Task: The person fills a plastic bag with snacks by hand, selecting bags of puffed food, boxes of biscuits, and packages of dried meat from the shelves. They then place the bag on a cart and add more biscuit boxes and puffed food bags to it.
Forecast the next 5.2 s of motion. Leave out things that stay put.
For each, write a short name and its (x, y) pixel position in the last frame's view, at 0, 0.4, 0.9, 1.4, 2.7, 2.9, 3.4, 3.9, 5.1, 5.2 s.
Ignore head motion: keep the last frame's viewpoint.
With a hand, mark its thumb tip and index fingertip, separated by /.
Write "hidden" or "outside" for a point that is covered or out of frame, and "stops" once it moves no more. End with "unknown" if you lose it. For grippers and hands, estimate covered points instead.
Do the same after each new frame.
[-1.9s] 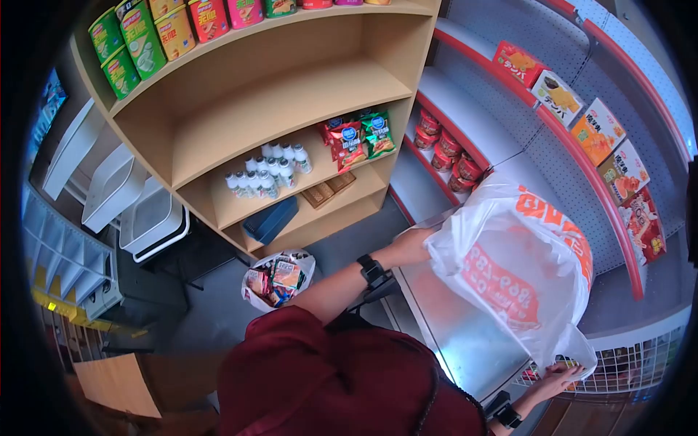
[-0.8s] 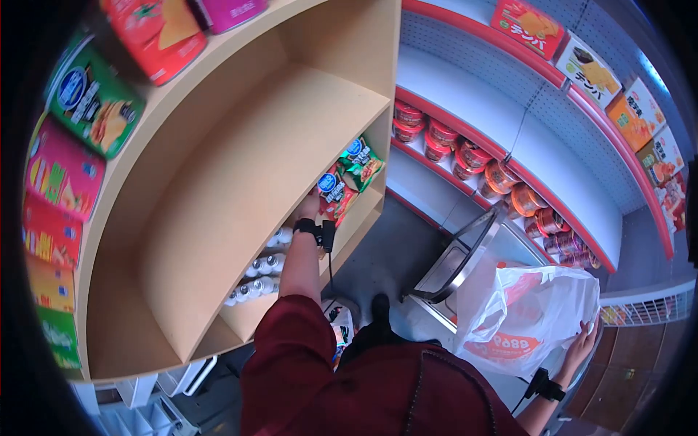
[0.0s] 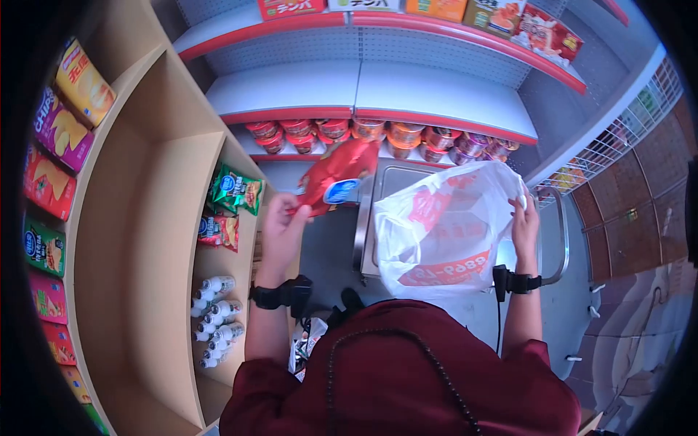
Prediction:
white plastic bag with orange print: (445, 231) (461, 229) (459, 231) (451, 231) (454, 228) (460, 231) (476, 235) (484, 229) (420, 220) (427, 219)
red chip bag: (339, 177) (465, 239) (440, 230) stops
red chip bag: (219, 231) (219, 231) (219, 231) (225, 232) (283, 210) (349, 162) (478, 239) (476, 234) (469, 210) (469, 210)
left hand: (306, 206)/(298, 203) (459, 232)/(455, 226) (334, 203)/(331, 197) (220, 239)/(222, 245) (280, 227)/(285, 228) (347, 189)/(350, 190) (473, 240)/(466, 246) (479, 235)/(472, 238) (231, 190)/(220, 197) (230, 186)/(218, 192)
right hand: (517, 203)/(521, 184) (531, 203)/(526, 194) (529, 193)/(528, 185) (518, 193)/(520, 189) (528, 188)/(522, 188) (537, 192)/(526, 191) (546, 205)/(536, 202) (551, 210)/(539, 201) (484, 174)/(484, 168) (493, 175)/(495, 171)

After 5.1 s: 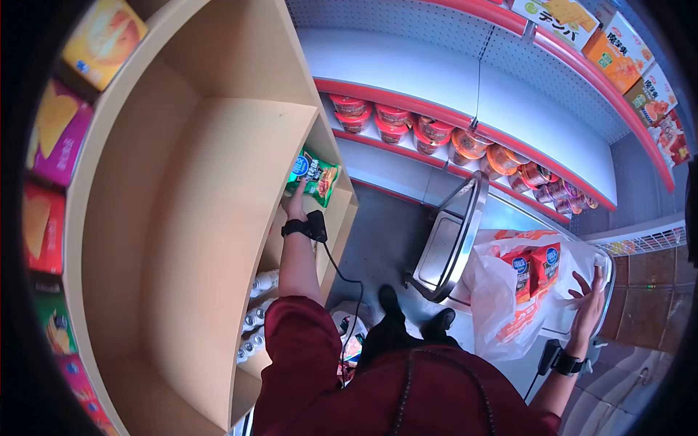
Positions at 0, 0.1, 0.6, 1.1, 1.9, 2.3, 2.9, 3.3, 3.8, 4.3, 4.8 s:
white plastic bag with orange print: (529, 292) (532, 290) (530, 286) (532, 290) (553, 306) (573, 321) (580, 314) (585, 326) (590, 298) (560, 274) (548, 280)
green chip bag: (314, 175) (314, 175) (315, 179) (315, 188) (422, 271) (547, 330) (562, 324) (544, 303) (518, 258) stops
green chip bag: hidden hidden hidden (300, 172) (429, 224) (595, 302) (598, 307) (577, 289) (564, 293) stops
left hand: (306, 180)/(285, 181) (304, 174)/(285, 175) (293, 175)/(288, 178) (296, 186)/(288, 183) (403, 277)/(403, 267) (566, 323)/(569, 313) (577, 321)/(579, 310) (565, 296)/(570, 280) (529, 268)/(551, 252) (422, 255)/(419, 251) (261, 216)/(253, 216)
right hand: (602, 280)/(599, 264) (606, 280)/(603, 267) (608, 278)/(606, 266) (611, 280)/(609, 268) (626, 286)/(617, 273) (633, 302)/(622, 286) (632, 306)/(621, 292) (630, 313)/(620, 298) (643, 312)/(640, 294) (627, 293)/(627, 279) (616, 294)/(620, 291)

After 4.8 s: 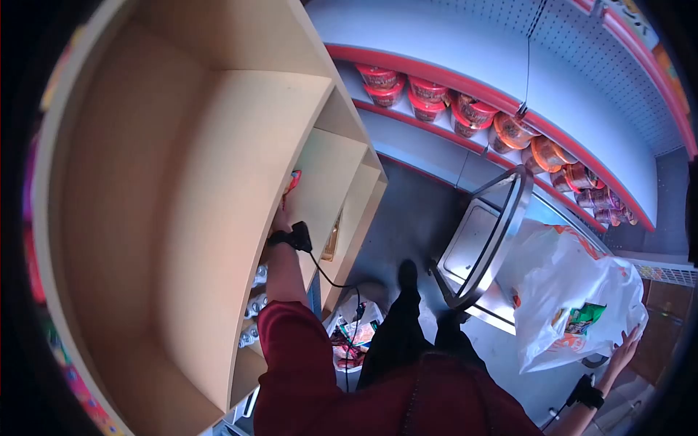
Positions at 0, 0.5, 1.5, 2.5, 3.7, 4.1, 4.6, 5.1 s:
white plastic bag with orange print: (573, 296) (570, 308) (568, 307) (599, 341) (611, 345) (599, 348) (604, 356) (616, 362)
red chip bag: (292, 182) (275, 200) (299, 162) (584, 415) (587, 307) stops
green chip bag: (291, 151) (291, 151) hidden (618, 317) (556, 298) stops
left hand: (276, 196)/(269, 194) (264, 202)/(260, 198) (278, 172)/(279, 170) (552, 407)/(575, 365) (567, 319)/(605, 292) (522, 337)/(528, 322) (570, 363)/(594, 318) (606, 334)/(616, 295)
right hand: (634, 332)/(638, 326) (630, 331)/(638, 326) (632, 327)/(635, 321) (649, 344)/(648, 324) (654, 347)/(656, 327) (649, 341)/(646, 324) (650, 346)/(658, 335) unknown

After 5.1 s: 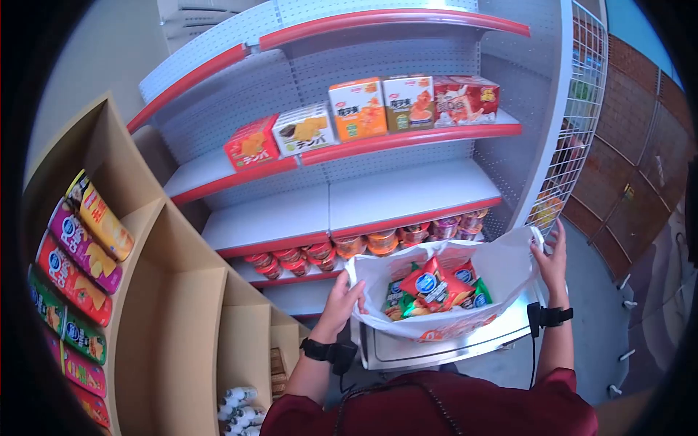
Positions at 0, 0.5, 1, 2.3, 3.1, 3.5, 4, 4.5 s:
white plastic bag with orange print: (442, 289) (468, 275) (470, 275) (420, 299) (432, 303) (431, 295) (432, 299) (429, 302)
left hand: (363, 283)/(359, 266) (381, 263)/(375, 251) (383, 276)/(378, 268) (364, 288)/(340, 268) (358, 290)/(346, 270) (247, 181)/(218, 170) (240, 151)/(227, 133) (240, 153)/(233, 120)
right hand: (538, 246)/(555, 223) (523, 195)/(515, 177) (455, 99)/(455, 74) (518, 282)/(507, 256) (506, 336)/(512, 291) (486, 340)/(498, 307) (510, 323)/(517, 306) (516, 319)/(518, 303)

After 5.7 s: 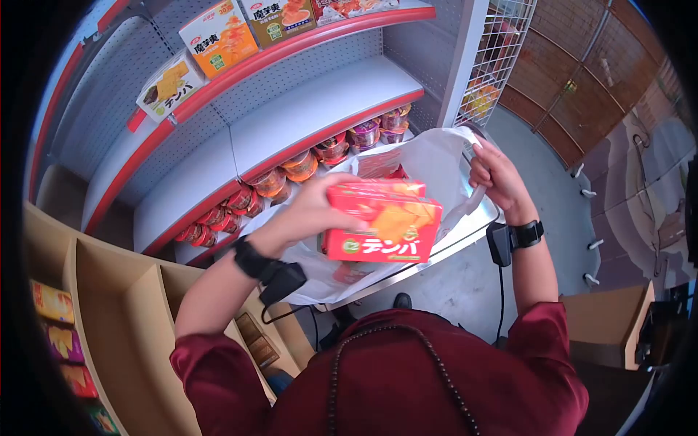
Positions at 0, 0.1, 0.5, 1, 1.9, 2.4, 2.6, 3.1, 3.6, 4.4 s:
white plastic bag with orange print: (376, 218) (377, 216) (378, 209) (366, 210) (355, 214) (362, 216) (375, 221) (396, 222) (383, 212) (370, 209)
stack of red biscuit boxes: (382, 222) (401, 213) (403, 180) (394, 182) stops
stack of white biscuit boxes: (170, 86) (170, 86) (170, 86) (170, 86) (143, 95) (237, 147) (380, 201) (406, 252) stops
single red biscuit box: (136, 120) (136, 120) (136, 120) (136, 120) (136, 120) (136, 120) (136, 120) (136, 120) (136, 120) (122, 140)
left hand: (365, 226)/(357, 182) (398, 214)/(383, 184) (422, 189)/(397, 160) (156, 123)/(149, 116) (136, 112)/(124, 100) (195, 188)/(189, 141) (366, 214)/(341, 164) (390, 202)/(375, 168) (128, 140)/(118, 138) (118, 139)/(110, 137)
right hand: (477, 145)/(463, 134) (481, 150)/(464, 139) (483, 156)/(466, 144) (465, 155)/(455, 140) (463, 175)/(455, 165) (477, 150)/(465, 145) (481, 155)/(467, 149) (483, 161)/(470, 153) (479, 164)/(468, 155) (466, 170)/(465, 163)

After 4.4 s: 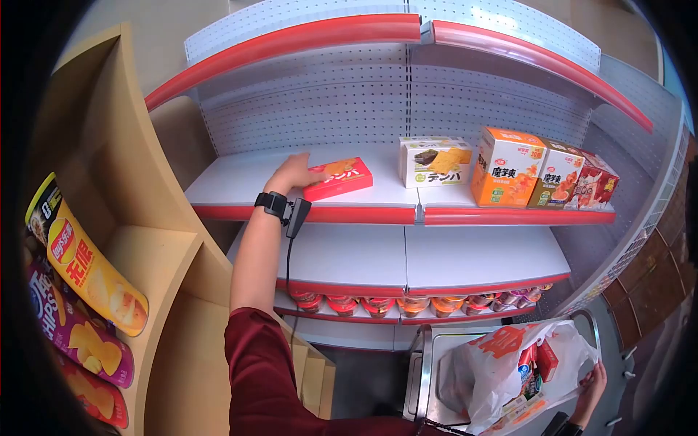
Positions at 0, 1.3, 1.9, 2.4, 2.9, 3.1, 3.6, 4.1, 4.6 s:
white plastic bag with orange print: (518, 373) (524, 379) (539, 383) (555, 400) (533, 407) (552, 409) (557, 407) (559, 391) (566, 386)
single red biscuit box: (337, 179) (442, 170) (491, 297) (558, 386) stops
pair of white biscuit boxes: (436, 161) (439, 146) (489, 241) (558, 375) (549, 383) stops
left hand: (324, 169)/(308, 154) (432, 169)/(404, 121) (443, 302)/(418, 252) (554, 383)/(549, 351) (481, 414)/(479, 411) (508, 398)/(516, 385) (518, 391)/(516, 371) (508, 398)/(499, 381) (515, 411)/(499, 393)
right hand: (598, 365)/(597, 359) (598, 375)/(596, 369) (612, 354)/(608, 347) (612, 366)/(606, 359) (605, 375)/(600, 368) (626, 346)/(620, 351) (631, 331)/(625, 330) (617, 274)/(619, 251) (566, 179)/(568, 149)

